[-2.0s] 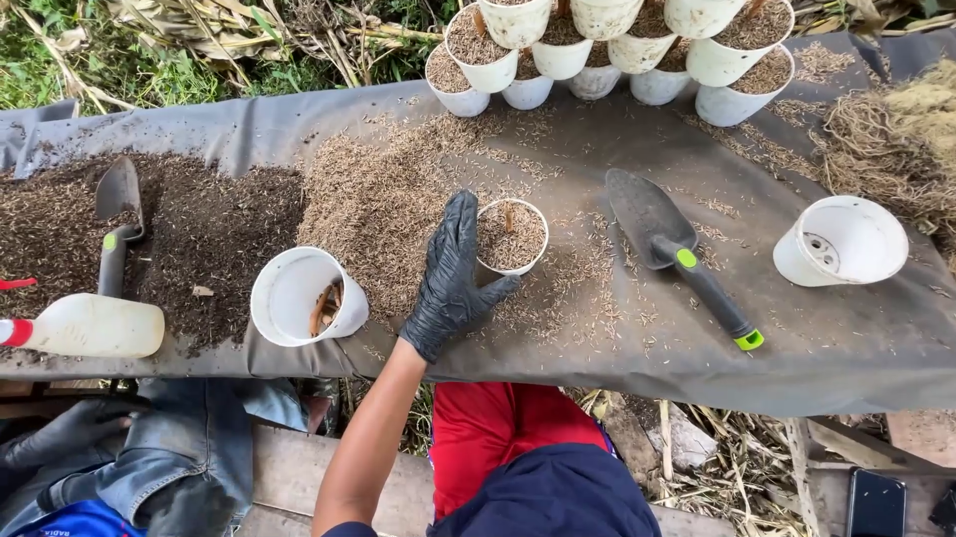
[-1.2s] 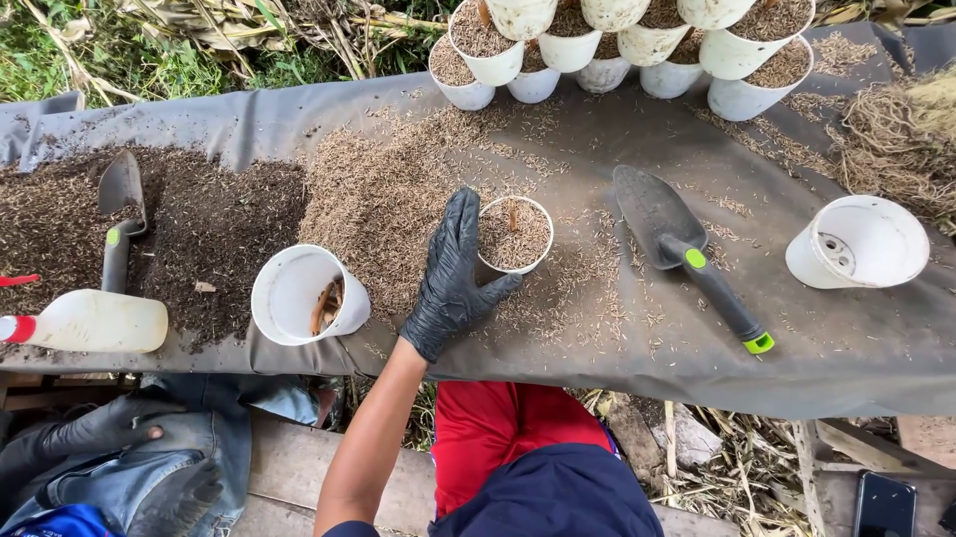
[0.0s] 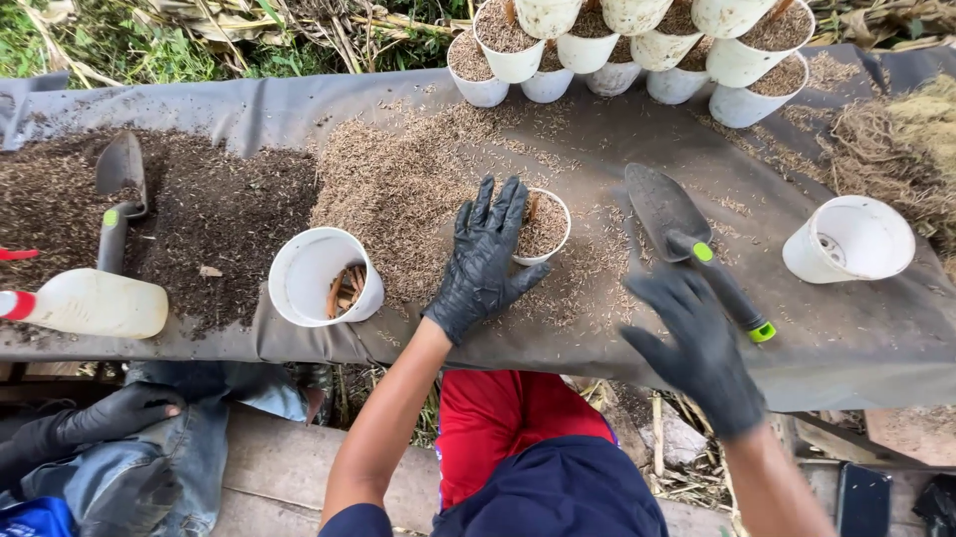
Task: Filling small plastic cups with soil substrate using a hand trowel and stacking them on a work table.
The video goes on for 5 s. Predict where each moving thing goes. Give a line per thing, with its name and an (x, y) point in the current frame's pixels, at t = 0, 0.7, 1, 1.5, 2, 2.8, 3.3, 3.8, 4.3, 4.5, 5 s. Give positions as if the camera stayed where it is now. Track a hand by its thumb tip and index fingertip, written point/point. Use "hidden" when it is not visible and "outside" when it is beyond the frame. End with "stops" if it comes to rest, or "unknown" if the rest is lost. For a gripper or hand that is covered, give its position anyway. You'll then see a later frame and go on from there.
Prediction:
white plastic cup with substrate and cutting: (538, 227) (537, 229) (534, 227) (532, 226) (528, 227) (528, 222) (586, 126) outside outside outside outside
left hand: (553, 268)/(526, 190) (554, 265)/(532, 191) (547, 273)/(529, 197) (542, 272)/(524, 194) (537, 280)/(518, 207) (535, 259)/(492, 192) (573, 156)/(529, 89) outside outside outside outside
right hand: (610, 329)/(621, 284) (546, 276)/(542, 203) (539, 273)/(535, 196) (536, 273)/(532, 197) (540, 287)/(542, 219) (539, 256)/(553, 189) (593, 164)/(639, 91) outside outside outside outside

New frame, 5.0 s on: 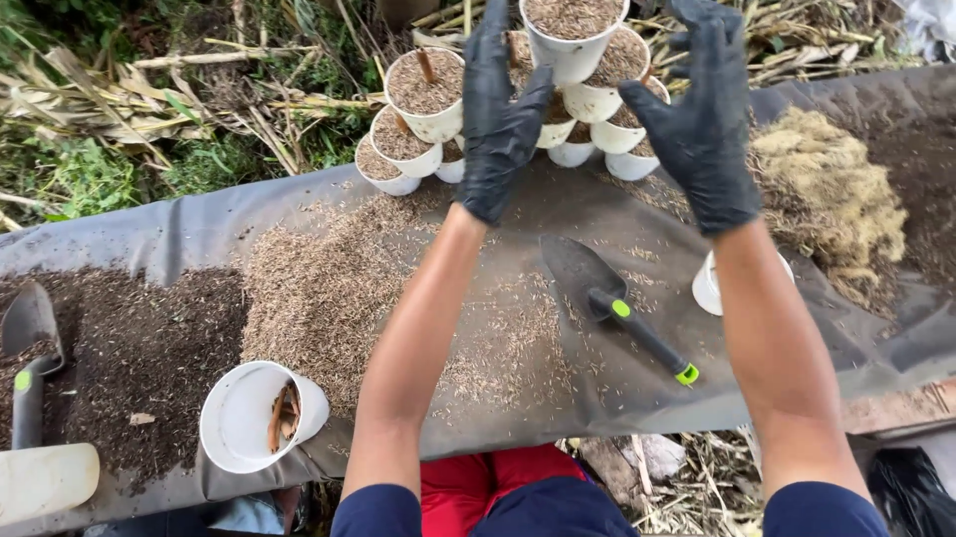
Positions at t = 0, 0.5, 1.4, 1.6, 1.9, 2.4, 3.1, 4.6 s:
white plastic cup with drainage holes: (717, 279) (732, 280) (758, 279) (763, 273) (688, 280) (442, 333) (453, 339) (453, 339)
dark hand trowel with green-tipped handle: (608, 300) (608, 300) (608, 300) (608, 300) (608, 300) (608, 300) (565, 273) (460, 255)
left hand: (542, 62)/outside (458, 279)/(421, 223) (450, 453)/(441, 411) (451, 461)/(444, 418) (430, 467)/(419, 431) (406, 467)/(399, 437) (333, 299)/(301, 267) (438, 361)/(371, 309)
right hand: (622, 81)/(684, 24) (715, 301)/(732, 242) (737, 294)/(749, 248) (737, 283)/(757, 236) (677, 319)/(678, 247) (437, 384)/(414, 312) (574, 291)/(570, 257) (488, 267)/(480, 244)

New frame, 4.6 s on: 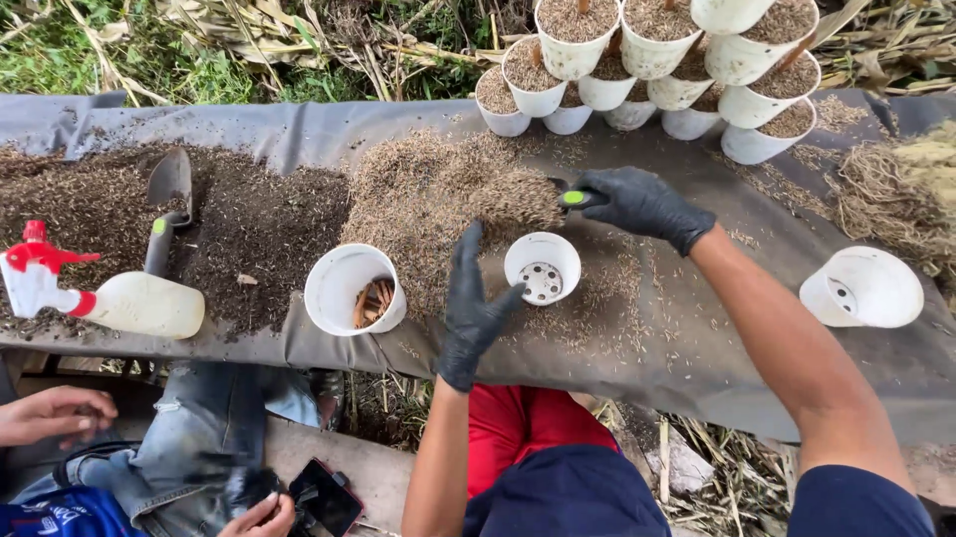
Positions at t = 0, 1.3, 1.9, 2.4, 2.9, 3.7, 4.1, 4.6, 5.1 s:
white plastic cup with drainage holes: (542, 268) (553, 263) (559, 275) (559, 275) (559, 275) (558, 266) (552, 264) (571, 281) (565, 283)
dark hand trowel with green-tipped handle: (559, 198) (655, 183) (564, 208) (512, 215) (601, 189) (627, 215) (676, 182) (567, 167) (520, 179)
left hand: (527, 281)/(474, 220) (583, 288)/(510, 230) (464, 217)/(436, 191) (460, 192)/(464, 168) (504, 261)/(467, 210) (588, 294)/(521, 229) (572, 292)/(512, 231) (588, 319)/(531, 236) (496, 191)/(441, 179)
right hand: (583, 215)/(581, 192) (702, 168)/(656, 138) (584, 217)/(578, 201) (528, 222)/(522, 204) (625, 198)/(616, 173) (637, 190)/(659, 185) (690, 169)/(693, 155) (596, 176)/(591, 168) (539, 193)/(536, 167)

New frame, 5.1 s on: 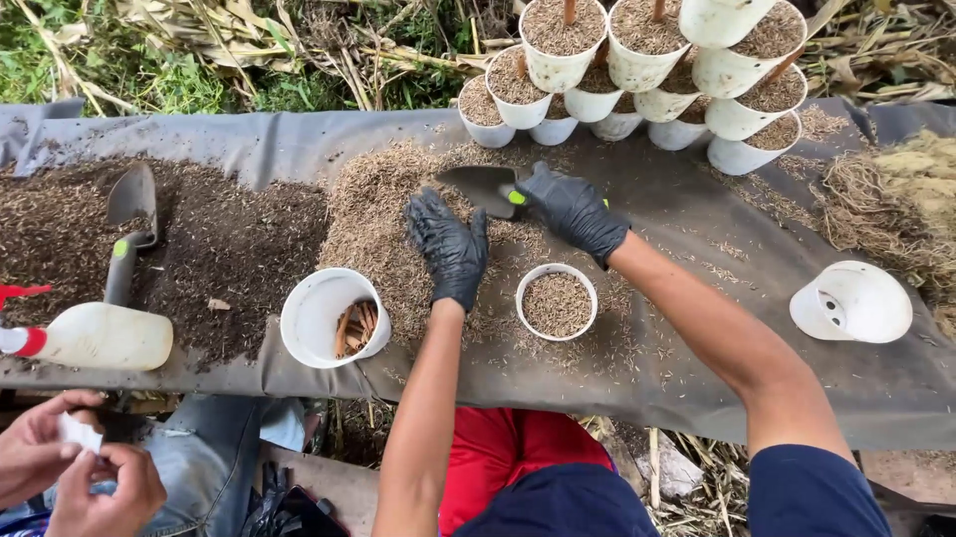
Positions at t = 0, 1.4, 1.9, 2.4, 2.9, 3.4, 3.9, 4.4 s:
white plastic cup with drainage holes: (556, 301) (560, 301) (566, 280) (579, 288) (586, 294) (587, 302) stops
dark hand trowel with green-tipped handle: (508, 194) (653, 257) (706, 231) (710, 259) (680, 263) stops
left hand: (482, 206)/(425, 193) (590, 326)/(523, 258) (596, 313)/(533, 245) (601, 321)/(555, 249) (608, 331)/(580, 258) (606, 339)/(569, 267) (414, 349)/(388, 313) (415, 348)/(365, 316)
right hand: (527, 208)/(523, 181) (696, 239)/(669, 222) (743, 206)/(741, 209) (726, 256)/(759, 257) (691, 291)/(703, 260) (693, 381)/(695, 356) (744, 401)/(758, 371) (698, 387)/(714, 338)

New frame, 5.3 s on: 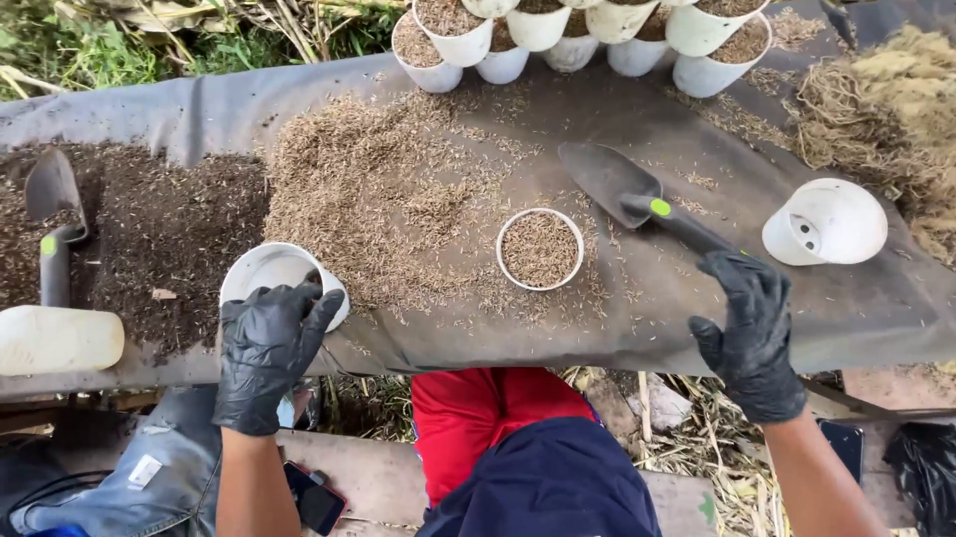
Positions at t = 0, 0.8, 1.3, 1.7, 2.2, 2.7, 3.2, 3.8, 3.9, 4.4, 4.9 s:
brown stick-like plant cutting: hidden hidden (290, 294) (387, 273) (547, 279) (581, 241) (552, 243) (552, 240) (553, 237) (547, 240) (542, 243)
left hand: (335, 294)/(325, 304) (323, 298)/(320, 315) (265, 305)/(270, 297) (350, 295)/(348, 285) (531, 285)/(540, 274) (553, 293)/(516, 215) (558, 292)/(520, 216) (561, 289)/(519, 217) (561, 290)/(518, 217) (562, 289)/(520, 216) (546, 303)/(524, 244)
right hand: (687, 315)/(701, 267) (661, 313)/(671, 282) (663, 307)/(669, 287) (668, 303)/(676, 284) (534, 272)/(537, 261) (548, 240)/(554, 239) (533, 253)/(542, 246) (535, 253)/(542, 243) (537, 250)/(544, 237) (534, 251)/(547, 240) (555, 267)/(563, 241)

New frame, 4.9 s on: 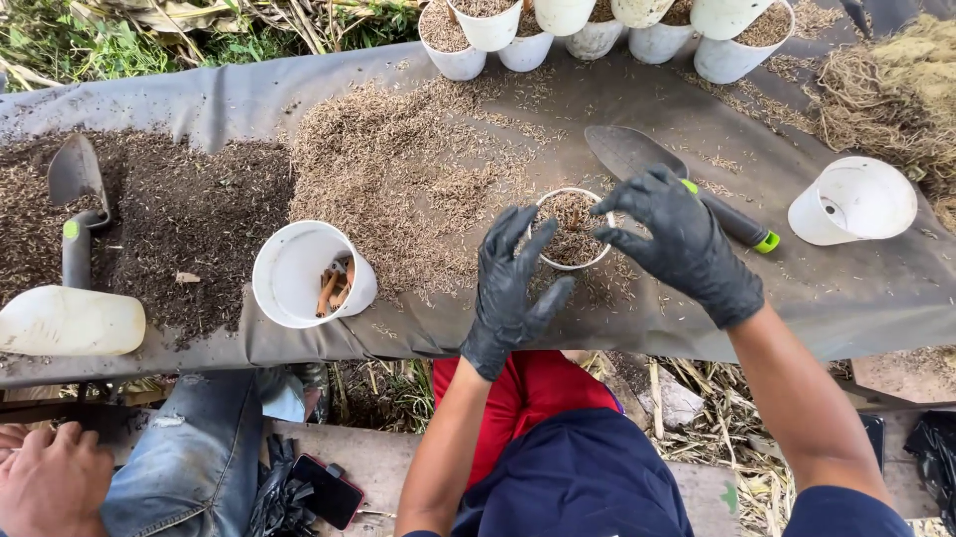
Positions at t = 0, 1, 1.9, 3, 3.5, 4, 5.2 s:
left hand: (577, 279)/(557, 219) (573, 269)/(564, 206) (578, 294)/(581, 243) (564, 261)/(557, 203) (564, 273)/(557, 215) (577, 294)/(574, 232) (568, 251)/(565, 194)
right hand: (588, 242)/(595, 216) (578, 260)/(576, 214) (576, 285)/(575, 239) (578, 273)/(574, 211) (578, 278)/(575, 216) (577, 285)/(578, 224) (575, 278)/(573, 213)

